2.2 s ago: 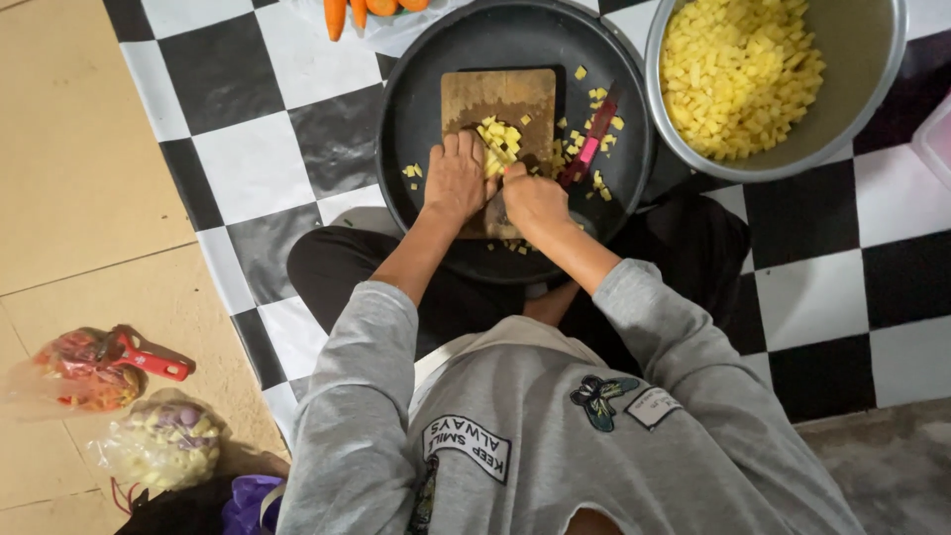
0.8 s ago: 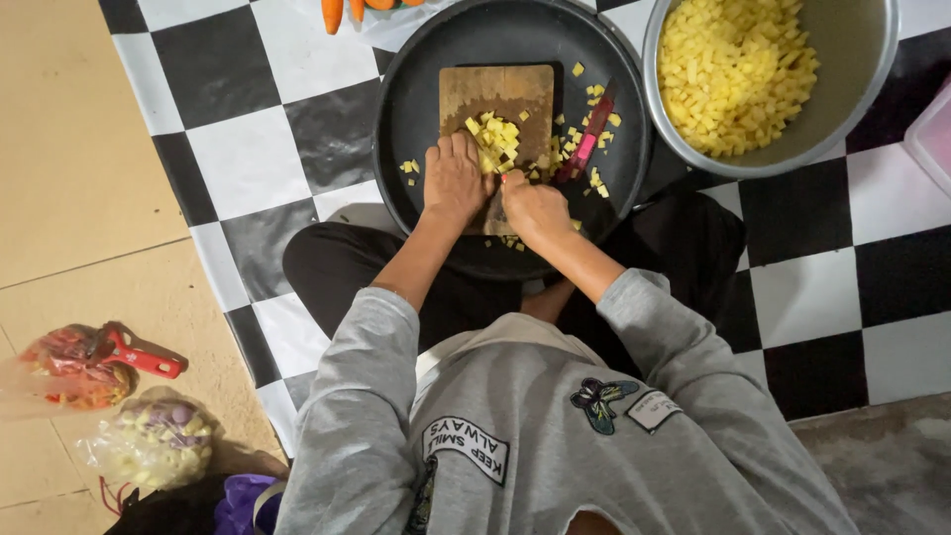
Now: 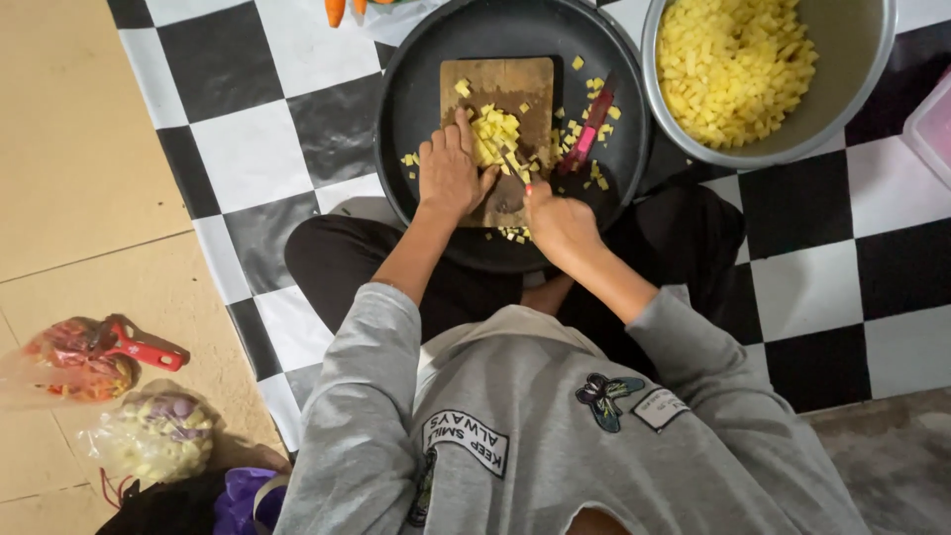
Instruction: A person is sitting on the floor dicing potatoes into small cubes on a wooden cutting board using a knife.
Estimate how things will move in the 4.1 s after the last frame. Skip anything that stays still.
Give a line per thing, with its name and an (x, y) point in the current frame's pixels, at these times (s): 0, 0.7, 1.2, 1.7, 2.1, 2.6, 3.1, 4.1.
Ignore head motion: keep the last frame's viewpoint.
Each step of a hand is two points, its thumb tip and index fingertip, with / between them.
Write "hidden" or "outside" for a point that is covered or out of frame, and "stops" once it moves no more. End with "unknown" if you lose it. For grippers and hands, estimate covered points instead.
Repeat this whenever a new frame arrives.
red-handled kitchen knife: (519, 175) (489, 168) (510, 182) (491, 170) (487, 168) (495, 174) (479, 162) (480, 167)
left hand: (493, 168)/(457, 115) (483, 170)/(458, 135) (486, 173)/(456, 128) (471, 156)/(461, 145) (464, 153)/(458, 148) (465, 154)/(448, 126) (450, 145)/(445, 129) (451, 157)/(449, 135)
right hand: (527, 201)/(542, 204) (499, 181)/(510, 182) (518, 210)/(533, 214) (499, 189)/(512, 189) (506, 186)/(513, 186) (503, 195)/(517, 197) (493, 178)/(504, 181) (495, 185)/(504, 186)

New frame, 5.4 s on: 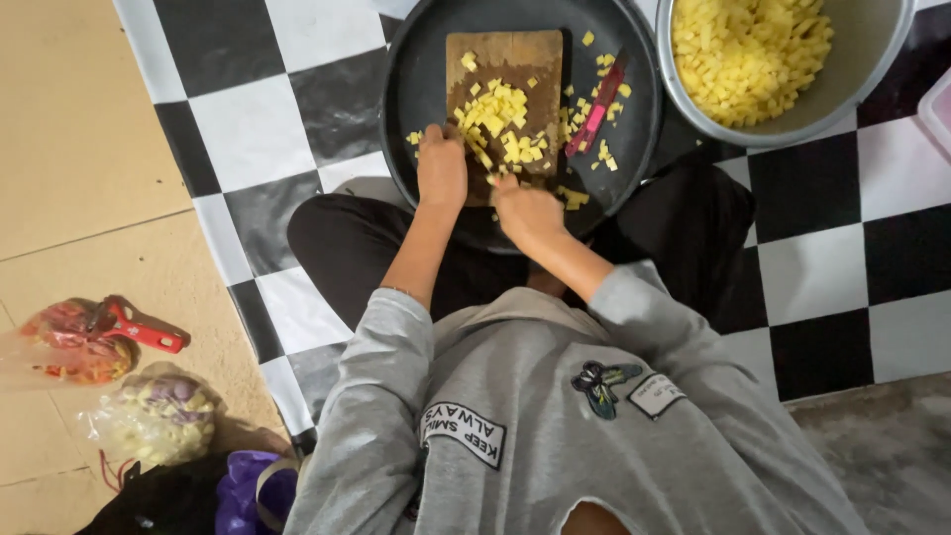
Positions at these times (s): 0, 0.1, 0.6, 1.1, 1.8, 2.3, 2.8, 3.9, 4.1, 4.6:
red-handled kitchen knife: (489, 169) (497, 182) (485, 173) (512, 186) (507, 187) (498, 175) (489, 176) (530, 208) (530, 204) (548, 180)
left hand: (442, 145)/(448, 141) (444, 148)/(449, 142) (446, 154)/(455, 165) (466, 155)/(462, 165) (465, 165)/(456, 162) (459, 164)/(458, 161) (460, 165)/(457, 160) (510, 140)/(512, 136) (502, 139)/(503, 132) (505, 167)/(489, 151)
right hand: (505, 194)/(513, 193) (517, 203)/(524, 205) (499, 190)/(509, 185) (525, 208)/(537, 209) (524, 204)/(536, 206) (518, 202)/(529, 201) (510, 197)/(520, 197) (533, 228)/(552, 235) (529, 224)/(549, 231) (551, 200)/(572, 200)

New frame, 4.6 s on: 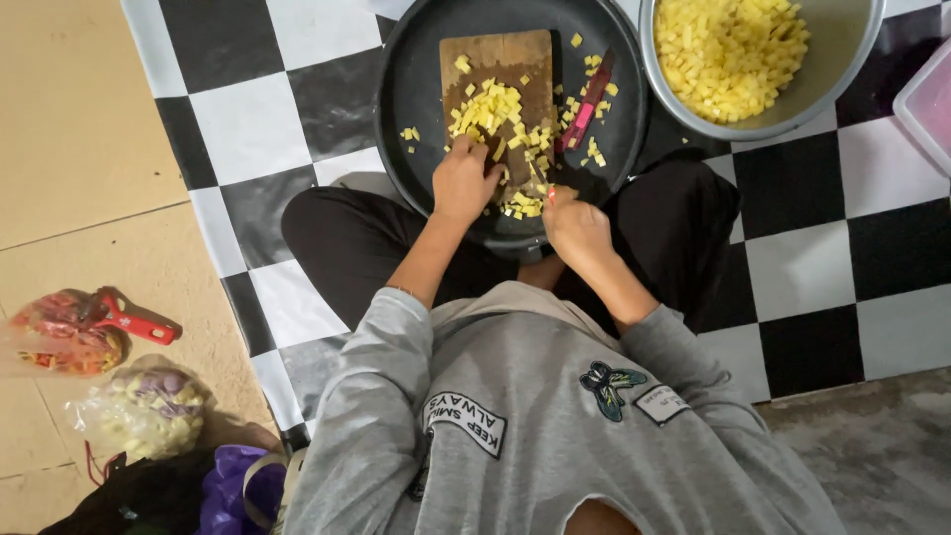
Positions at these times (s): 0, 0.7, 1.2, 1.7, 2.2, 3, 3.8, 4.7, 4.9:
red-handled kitchen knife: (541, 183) (523, 173) (519, 172) (527, 179) (529, 193) (545, 185) (544, 196) (535, 180) (527, 181)
left hand: (499, 170)/(482, 154) (493, 158)/(489, 161) (490, 160)/(488, 160) (487, 165)/(482, 160) (483, 163)/(482, 164) (501, 158)/(496, 143) (504, 161)/(498, 156) (512, 148)/(498, 137) (522, 187)/(545, 172)
right hand: (543, 202)/(564, 203) (534, 189)/(552, 198) (528, 191)/(547, 196) (530, 198)/(552, 207) (534, 214)/(552, 219) (554, 211)/(570, 212) (551, 212)/(568, 215) (553, 200)/(561, 201) (544, 191)/(550, 184)

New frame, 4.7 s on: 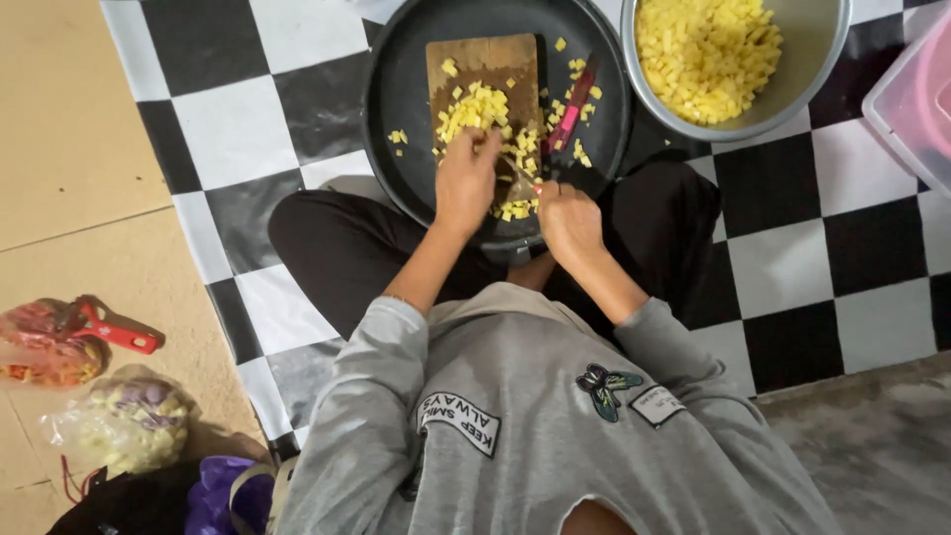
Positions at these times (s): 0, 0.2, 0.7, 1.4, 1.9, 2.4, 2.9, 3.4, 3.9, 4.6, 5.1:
red-handled kitchen knife: (528, 180) (520, 181) (572, 143) (790, 33) (926, 3) outside outside (720, 67) (560, 109) (794, 137) (804, 128)
wooden cutting board: (484, 120) (484, 120) (487, 121) outside outside outside outside (625, 55) (469, 132) (466, 109) (466, 109)
batch of diced potato: (475, 114) (473, 120) (478, 124) outside outside hidden hidden hidden hidden hidden hidden
left hand: (504, 147)/(490, 137) (515, 186)/(537, 171) (434, 151)/(421, 129) outside outside outside (729, 17)/outside (460, 47)/(453, 25) (446, 116)/(442, 96) (668, 65)/(679, 47) (734, 23)/(734, 6)
right hand: (545, 199)/(553, 200) (537, 190)/(542, 183) (568, 163)/(569, 169) (784, 63)/(780, 38) outside/(889, 13) outside/(927, 12) outside (705, 77)/(699, 69) (552, 125)/(550, 130) (779, 123)/(764, 115) (779, 114)/(769, 105)

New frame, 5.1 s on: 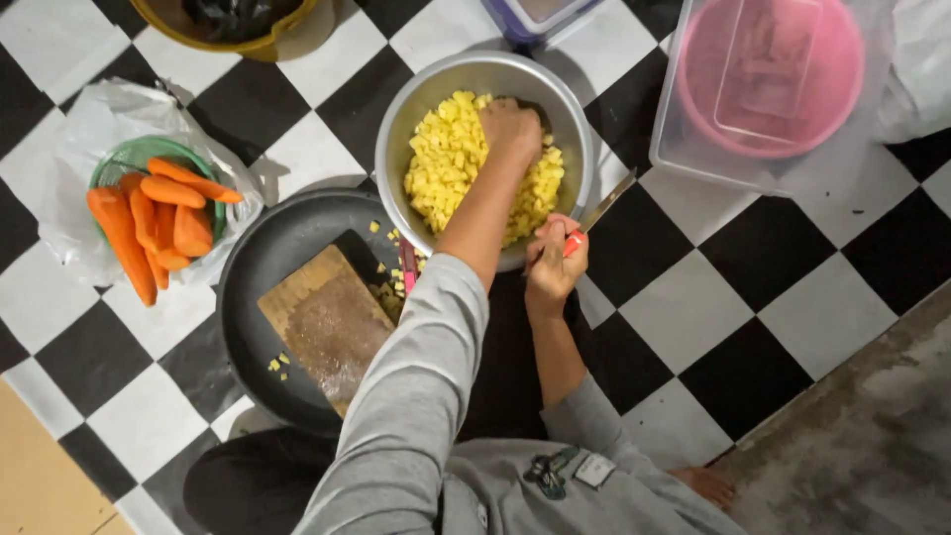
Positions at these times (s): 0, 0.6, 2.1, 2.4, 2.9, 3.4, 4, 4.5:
red-handled kitchen knife: (591, 221) (590, 225) (579, 224) (573, 220) (562, 212) (538, 225) (405, 295) (390, 331)
peeled potato: hidden hidden hidden hidden (476, 153) (504, 157) (342, 309) (366, 330)
left hand: (527, 135)/(521, 122) (480, 227)/(483, 210) (472, 154)/(473, 157) (496, 167)/(489, 156) (443, 129)/(462, 131) (498, 173)/(503, 139) (356, 312)/(334, 300) (376, 351)/(346, 327)
right hand: (561, 223)/(553, 216) (564, 225)/(553, 223) (550, 229)/(543, 222) (544, 225)/(538, 219) (534, 222)/(529, 214) (518, 231)/(518, 213) (401, 315)/(417, 310) (401, 351)/(415, 348)

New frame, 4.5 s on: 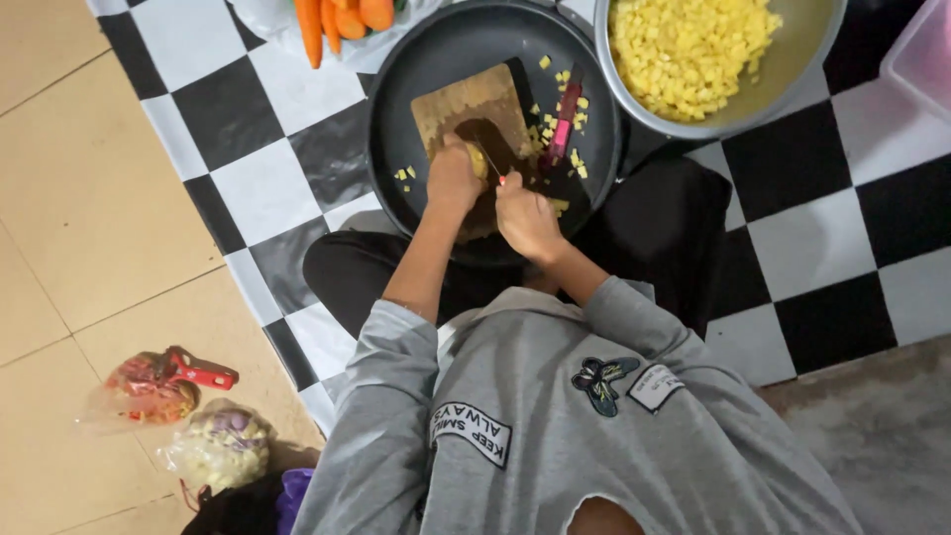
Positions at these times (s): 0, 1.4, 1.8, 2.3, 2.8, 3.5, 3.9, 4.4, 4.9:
red-handled kitchen knife: (495, 169) (506, 194) (496, 185) (494, 186) (503, 196) (498, 192) stops
left hand: (475, 184)/(453, 148) (480, 193)/(451, 153) (477, 193)/(452, 159) (480, 195)/(456, 159) (482, 187)/(446, 147) (462, 160)/(457, 152) stops
right hand: (501, 193)/(512, 196) (527, 206)/(531, 214) (499, 194)/(510, 204) (501, 194)/(507, 196) (516, 214)/(523, 219) (502, 202)/(513, 202) (498, 201)/(511, 210) (490, 203)/(506, 202) (504, 198)/(509, 191)

